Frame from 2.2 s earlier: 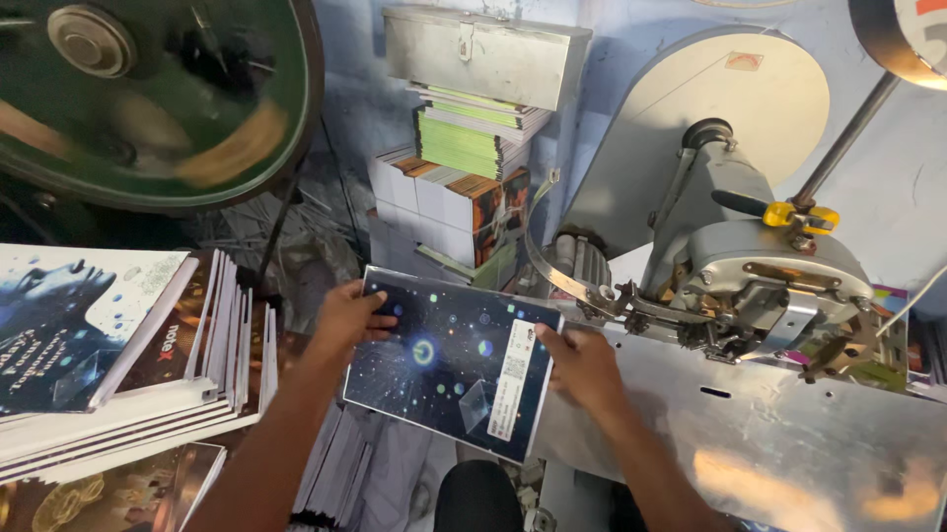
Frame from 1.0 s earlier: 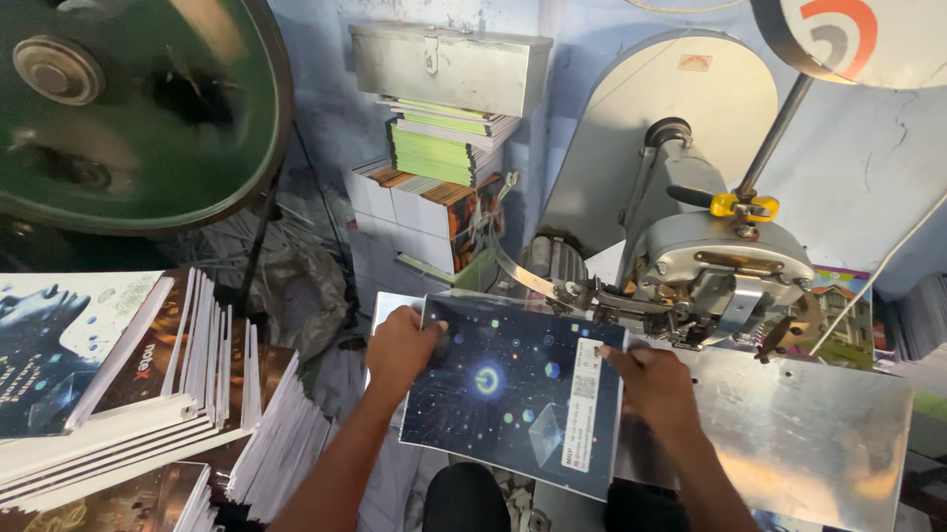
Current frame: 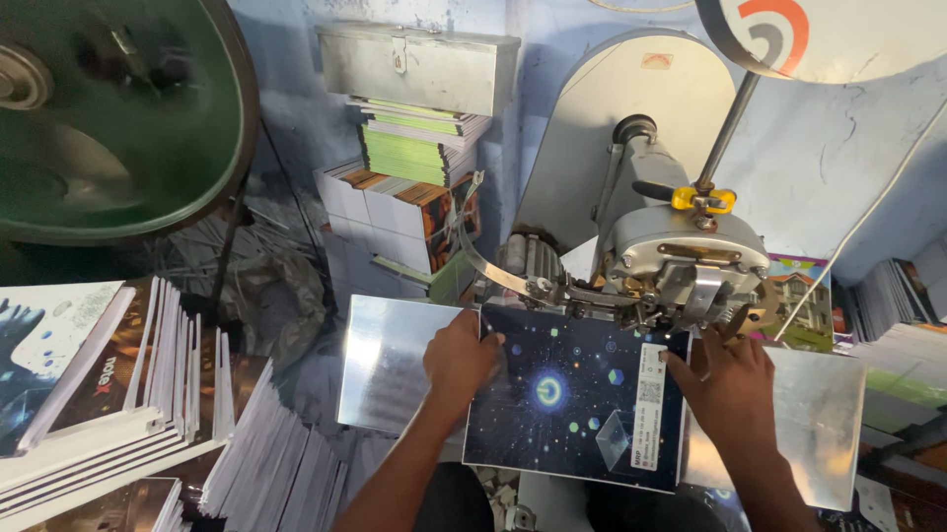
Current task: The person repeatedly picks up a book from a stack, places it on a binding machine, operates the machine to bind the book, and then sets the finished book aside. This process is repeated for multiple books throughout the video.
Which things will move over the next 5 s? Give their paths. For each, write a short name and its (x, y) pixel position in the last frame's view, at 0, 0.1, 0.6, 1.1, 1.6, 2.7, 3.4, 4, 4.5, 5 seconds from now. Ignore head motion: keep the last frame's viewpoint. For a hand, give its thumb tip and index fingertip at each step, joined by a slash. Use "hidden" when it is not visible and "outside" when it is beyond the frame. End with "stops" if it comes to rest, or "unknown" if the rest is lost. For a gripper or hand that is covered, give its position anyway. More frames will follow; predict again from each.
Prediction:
blue and white notebook with face cover: (577, 396) (579, 396) (585, 400) (599, 402) (635, 408) (679, 415) (719, 420) (729, 422) (732, 424) (765, 435)
left hand: (500, 337)/(480, 333) (504, 337)/(483, 334) (511, 339)/(487, 340) (522, 351)/(519, 326) (559, 357)/(556, 330) (595, 371)/(599, 340) (617, 405)/(632, 361) (622, 401)/(639, 360) (624, 399)/(644, 358) (668, 428)/(671, 366)
right hand: (666, 358)/(699, 327) (671, 363)/(684, 330) (679, 368)/(686, 331) (688, 365)/(696, 332) (677, 371)/(685, 331) (686, 366)/(686, 329) (693, 354)/(699, 339) (698, 357)/(704, 337) (722, 389)/(743, 337) (773, 404)/(782, 350)

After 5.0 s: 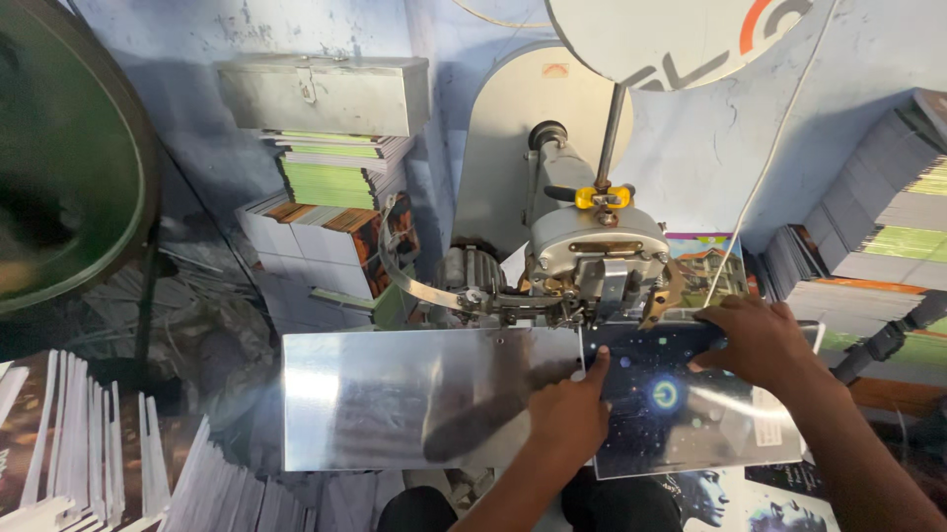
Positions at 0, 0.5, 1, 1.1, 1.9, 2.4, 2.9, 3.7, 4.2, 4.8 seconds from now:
blue and white notebook with face cover: (692, 399) (759, 392) (851, 401) (871, 394) (903, 380) outside outside outside (803, 526) (803, 526)
left hand: (607, 409)/(603, 349) (717, 422)/(670, 386) (842, 405)/(783, 378) (858, 411)/(783, 379) (767, 343)/(764, 340) (791, 380)/(780, 366) (696, 368)/(684, 341) (678, 388)/(667, 354) (679, 395)/(670, 356) (615, 403)/(608, 366)
right hand: (697, 368)/(698, 318) (760, 380)/(776, 356) (858, 448)/(852, 407) (857, 464)/(859, 411) (909, 506)/(897, 473) outside/(925, 510) outside (733, 517)/(748, 523) (770, 461)/(813, 450) (670, 419)/(680, 375)

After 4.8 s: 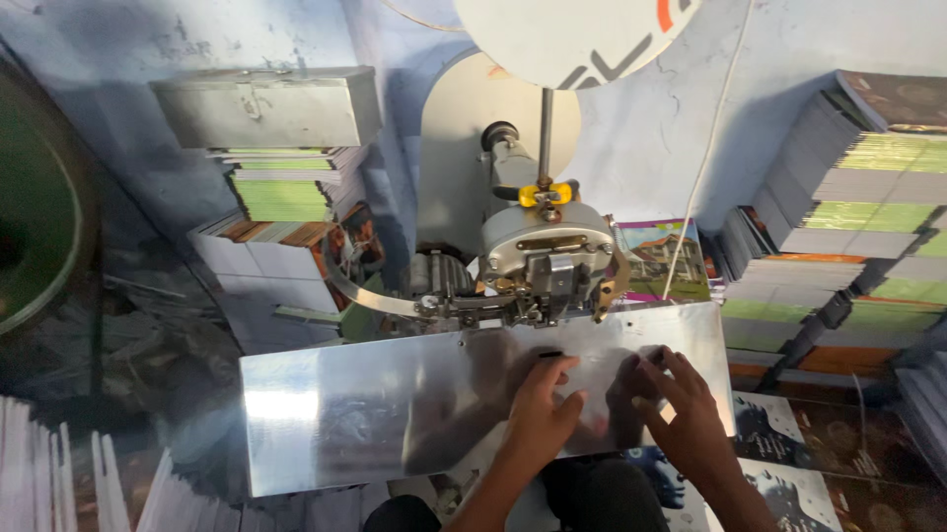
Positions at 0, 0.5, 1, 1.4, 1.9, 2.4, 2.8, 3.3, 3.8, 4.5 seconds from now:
left hand: (581, 397)/(572, 360) (490, 411)/(487, 375) (407, 413)/(397, 384) (365, 413)/(353, 385) (245, 440)/(225, 415) outside outside outside outside/(53, 525) outside/(125, 525)
right hand: (638, 406)/(644, 363) (552, 405)/(542, 367) (449, 392)/(435, 356) (397, 380)/(386, 326) (383, 383)/(391, 335) (382, 383)/(393, 333) (381, 385)/(390, 336) (380, 384)/(389, 334) (371, 382)/(382, 337) (165, 488)/(159, 496)

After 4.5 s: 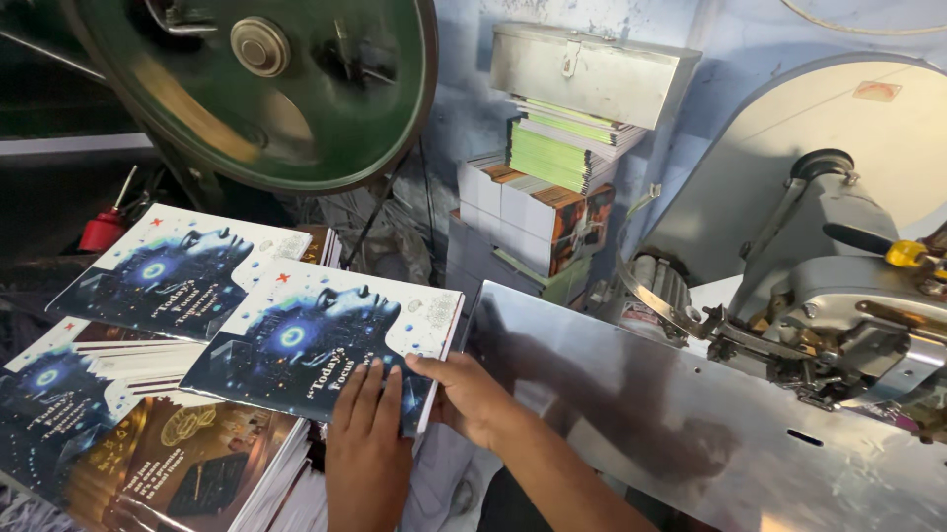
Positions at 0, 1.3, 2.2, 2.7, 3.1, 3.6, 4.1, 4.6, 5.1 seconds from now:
blue and white notebook with face cover: (329, 343) (554, 383) (589, 389) (555, 386) (552, 358) (546, 353) (573, 345) (561, 373) (587, 384)
left hand: (394, 425)/(392, 371) (513, 315)/(523, 286) (445, 310)/(446, 303) (412, 401)/(417, 362) (364, 390)/(378, 362) (336, 340)/(357, 336) (350, 271)/(397, 294) (454, 291)/(455, 295) (481, 303)/(472, 305)
right hand: (415, 358)/(404, 360) (602, 413)/(586, 390) (626, 418)/(612, 392) (613, 402)/(595, 375) (601, 453)/(597, 373) (565, 451)/(550, 428) (588, 382)/(572, 365) (624, 359)/(614, 373) (644, 371)/(651, 393)

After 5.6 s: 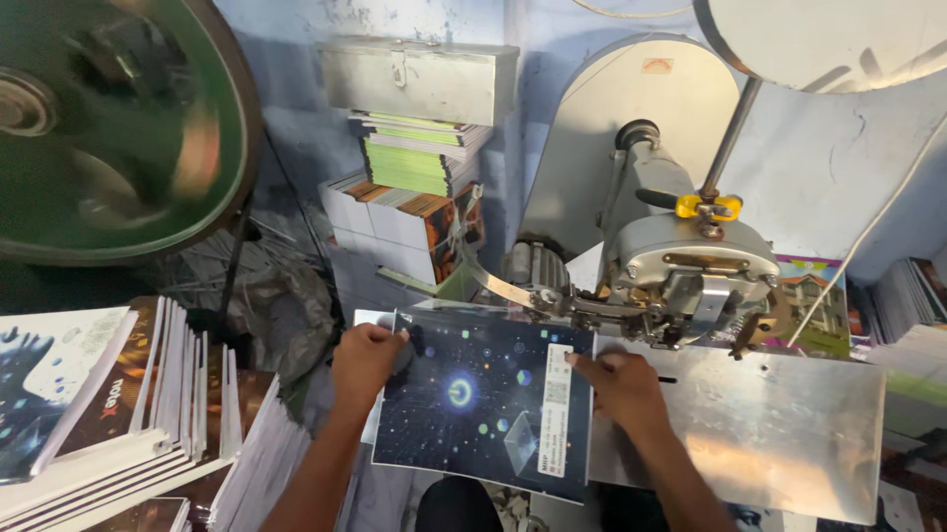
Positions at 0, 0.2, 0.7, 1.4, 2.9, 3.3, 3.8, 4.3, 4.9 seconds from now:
blue and white notebook with face cover: (487, 402) (507, 404) (572, 415) (601, 415) (668, 424) (679, 427) (713, 433) (738, 435) (747, 432)
left hand: (406, 333)/(390, 341) (423, 338)/(407, 346) (483, 347)/(462, 355) (511, 351)/(492, 360) (573, 367)/(579, 353) (583, 366)/(589, 354) (615, 376)/(621, 360) (637, 387)/(644, 360) (643, 387)/(651, 358)
right hand: (573, 360)/(587, 383) (594, 362)/(606, 388) (662, 372)/(679, 397) (694, 386)/(700, 342) (706, 391)/(706, 342) (716, 392)/(719, 350) (692, 383)/(701, 345) (689, 376)/(695, 342) (700, 376)/(704, 344)

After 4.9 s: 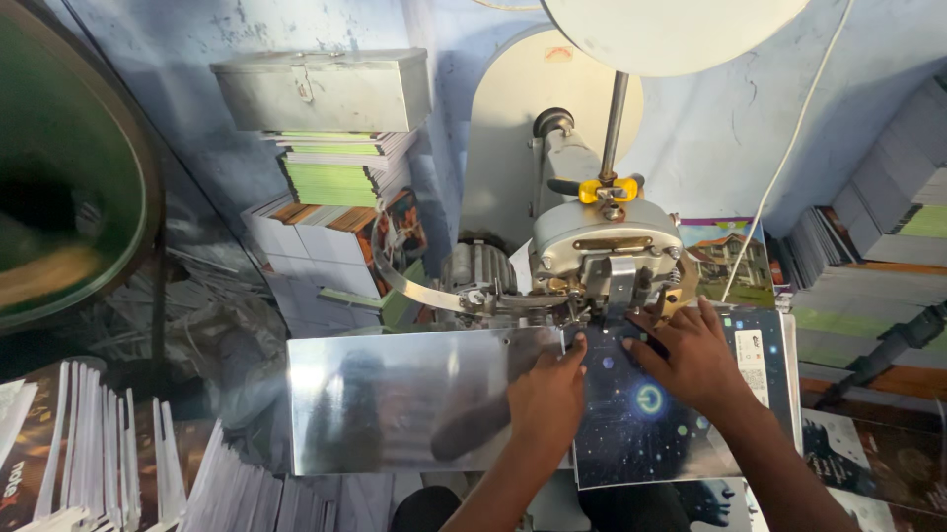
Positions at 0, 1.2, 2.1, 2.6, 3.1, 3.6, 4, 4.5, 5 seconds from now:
blue and white notebook with face cover: (681, 396) (853, 406) outside outside outside (927, 470) (793, 477) (791, 506) (791, 506)
left hand: (582, 369)/(586, 339) (730, 416)/(693, 368) (873, 392)/(865, 381) (750, 340)/(760, 332) (781, 363)/(774, 346) (689, 381)/(673, 347) (693, 389)/(680, 353) (691, 393)/(680, 355) (646, 401)/(641, 362)
right hand: (633, 350)/(634, 318) (772, 365)/(780, 334) (872, 492)/(871, 411) (890, 469)/(931, 440) (918, 504)/(941, 470) (916, 504)/(933, 486) (862, 482)/(877, 470) (834, 464)/(855, 455) (694, 409)/(704, 373)

